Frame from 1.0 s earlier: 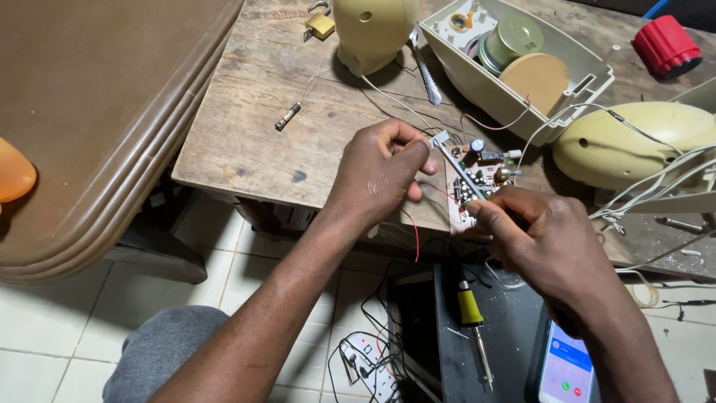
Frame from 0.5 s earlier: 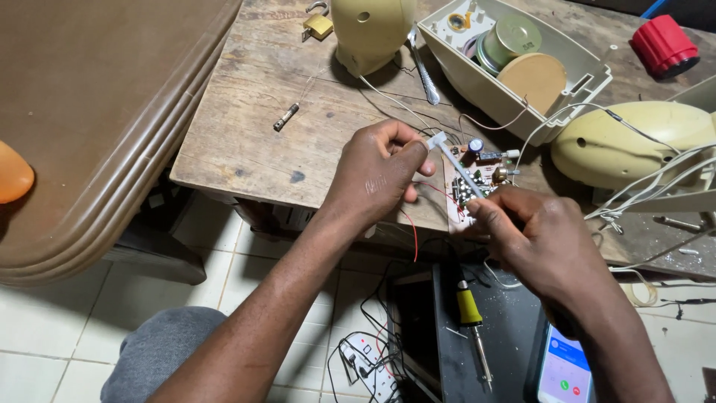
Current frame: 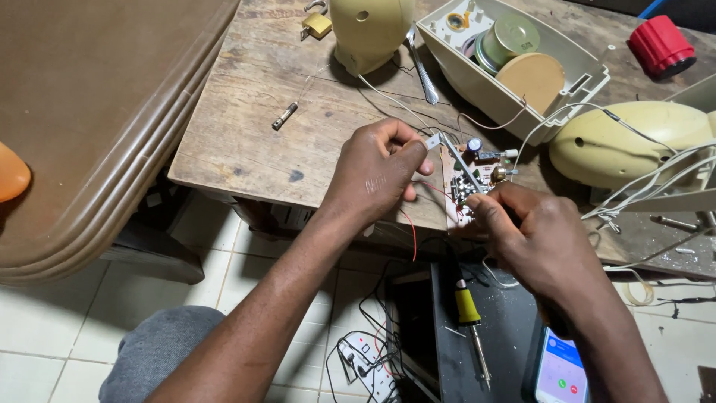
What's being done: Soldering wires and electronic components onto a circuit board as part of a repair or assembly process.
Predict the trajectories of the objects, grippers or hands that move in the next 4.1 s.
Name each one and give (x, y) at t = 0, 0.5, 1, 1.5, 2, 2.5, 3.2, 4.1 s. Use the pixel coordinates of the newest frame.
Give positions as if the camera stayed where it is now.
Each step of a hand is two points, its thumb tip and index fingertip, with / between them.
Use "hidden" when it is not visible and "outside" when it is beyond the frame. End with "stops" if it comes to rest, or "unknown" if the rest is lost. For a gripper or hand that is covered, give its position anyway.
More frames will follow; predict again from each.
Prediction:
screwdriver with dark and yellow handle: (494, 213) (535, 202) (545, 200) (508, 212) (515, 211) (531, 207) (526, 208) (554, 224)
narrow white strip: (428, 146) (459, 217) (450, 193) (384, 160) hidden hidden hidden (439, 301)
thin red wire: (407, 217) (407, 217) (407, 217) (407, 217) (407, 217) (405, 220) (397, 203) (427, 187)
left hand: (419, 147)/(425, 154) (480, 188)/(470, 204) (450, 172)/(455, 178) (365, 160)/(372, 168) (387, 183)/(396, 171) (397, 224)/(407, 202) (412, 254)/(440, 197) (497, 254)/(494, 246)
right hand: (474, 200)/(483, 227) (475, 191)/(491, 192) (509, 166)/(496, 180) (468, 187)/(473, 215) (475, 188)/(488, 217) (487, 185)/(503, 214) (483, 189)/(496, 214) (503, 221)/(498, 221)

